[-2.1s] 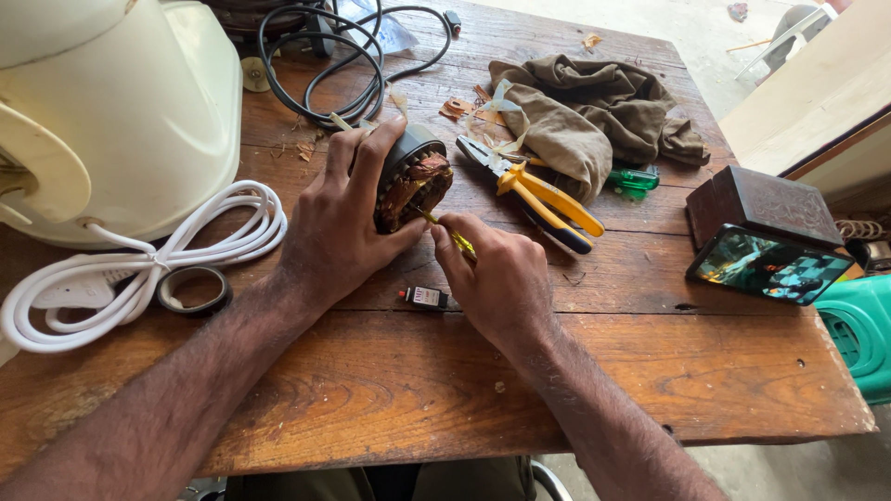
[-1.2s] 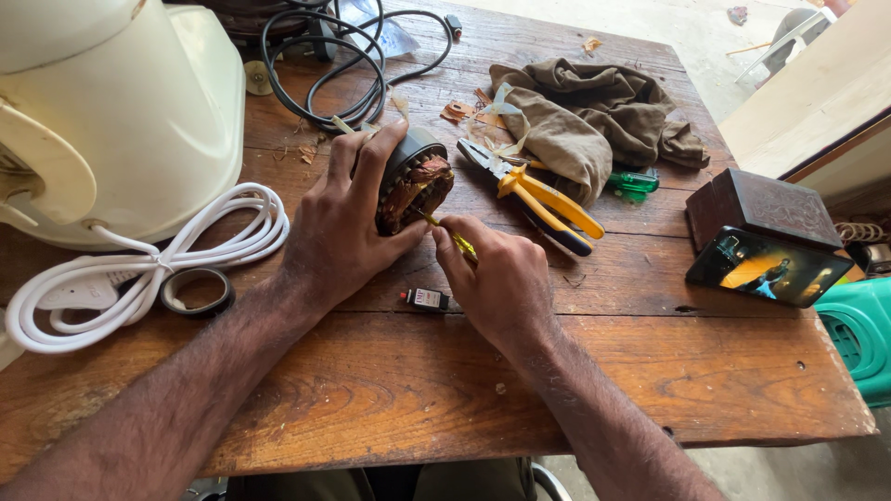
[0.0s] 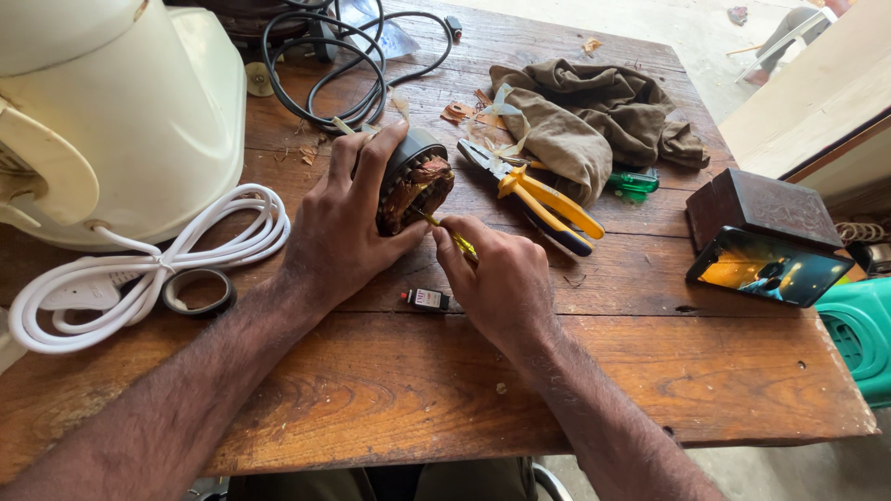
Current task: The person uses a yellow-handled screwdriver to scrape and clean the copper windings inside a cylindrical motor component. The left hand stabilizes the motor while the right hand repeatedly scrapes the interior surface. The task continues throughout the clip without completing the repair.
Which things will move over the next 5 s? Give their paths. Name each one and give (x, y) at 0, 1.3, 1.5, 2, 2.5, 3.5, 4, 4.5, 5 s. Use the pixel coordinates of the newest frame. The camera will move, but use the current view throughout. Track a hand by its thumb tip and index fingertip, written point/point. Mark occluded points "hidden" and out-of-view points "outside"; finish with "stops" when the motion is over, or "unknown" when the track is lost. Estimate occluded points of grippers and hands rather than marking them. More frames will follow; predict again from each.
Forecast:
right hand: (434, 234)/(442, 221) (447, 223)/(449, 222) (442, 223)/(445, 221) (437, 230)/(441, 223) (441, 235)/(441, 239) (443, 232)/(443, 232) (447, 237)/(453, 238) (446, 231)/(441, 233) (445, 232)/(440, 232)

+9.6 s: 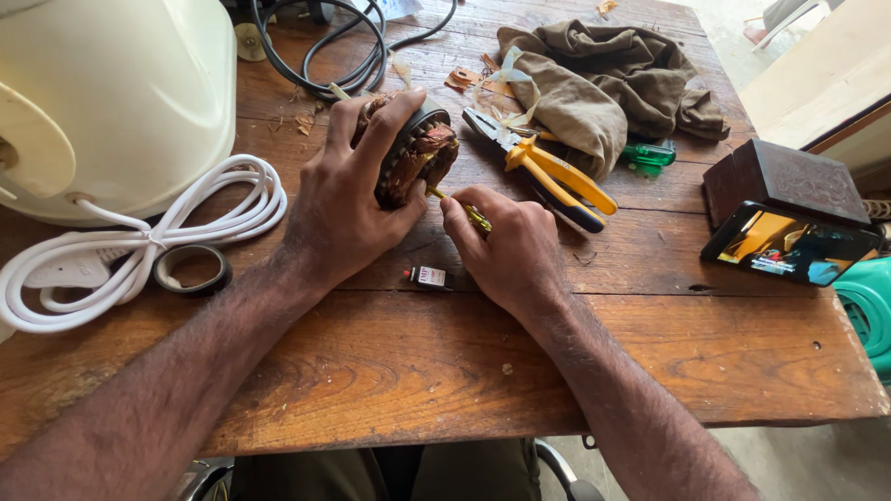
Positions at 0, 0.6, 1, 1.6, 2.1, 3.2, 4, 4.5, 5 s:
yellow-handled screwdriver: (464, 209) (463, 208) (463, 209) (463, 209) (463, 209) (464, 209) (466, 211) (446, 199) (460, 207)
left hand: (422, 185)/(416, 94) (422, 183)/(416, 94) (422, 184)/(415, 94) (422, 184)/(414, 92) (422, 184)/(415, 93) (421, 175)/(414, 86) (437, 207)/(417, 93) (437, 201)/(416, 92) (436, 196)/(417, 91)

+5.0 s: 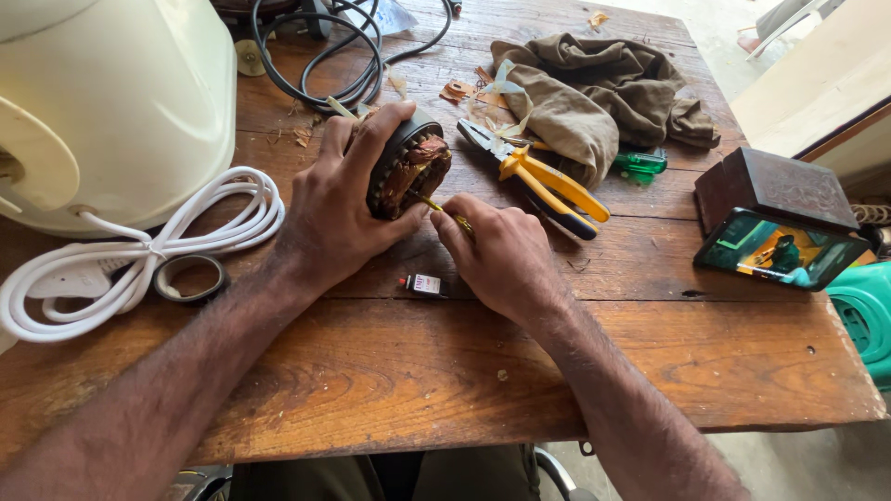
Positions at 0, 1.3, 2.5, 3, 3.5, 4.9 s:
right hand: (435, 219)/(446, 218) (430, 214)/(445, 206) (436, 216)/(450, 209) (437, 210)/(453, 203) (441, 201)/(456, 194) (432, 205)/(449, 199)

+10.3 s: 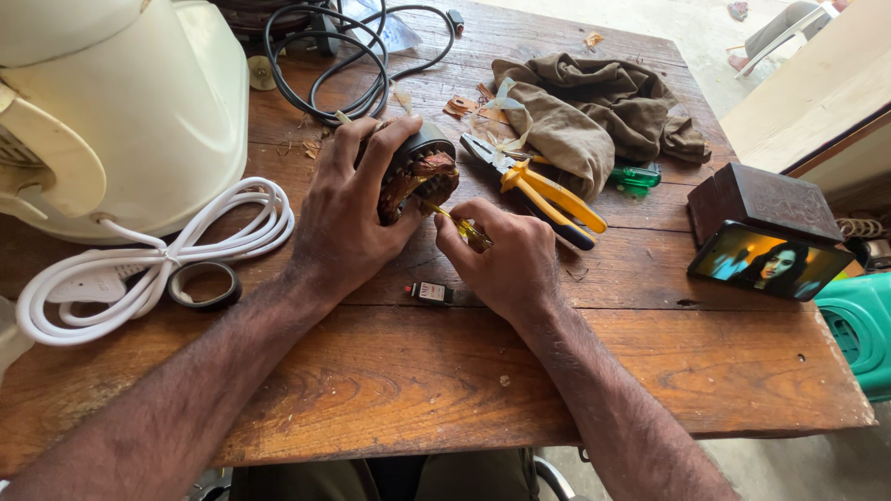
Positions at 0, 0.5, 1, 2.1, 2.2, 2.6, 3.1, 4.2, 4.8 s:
cylindrical motor stator with copper windings: (419, 168) (423, 169) (442, 176) (440, 174) (440, 174) (437, 174) (428, 173) stops
yellow-handled screwdriver: (461, 224) (463, 225) (478, 226) (476, 225) (475, 225) (473, 225) (480, 213) (448, 226) (456, 230)
left hand: (422, 205)/(412, 120) (438, 202)/(421, 117) (442, 207)/(436, 134) (439, 207)/(436, 125) (440, 207)/(438, 125) (437, 207)/(434, 126) (441, 218)/(421, 124) (434, 220)/(414, 129) (439, 213)/(421, 127)
right hand: (437, 223)/(452, 218) (441, 224)/(453, 215) (460, 223)/(470, 218) (459, 224)/(469, 218) (458, 223)/(469, 219) (455, 223)/(466, 218) (459, 207)/(471, 199) (443, 228)/(448, 213) (447, 238)/(447, 215)

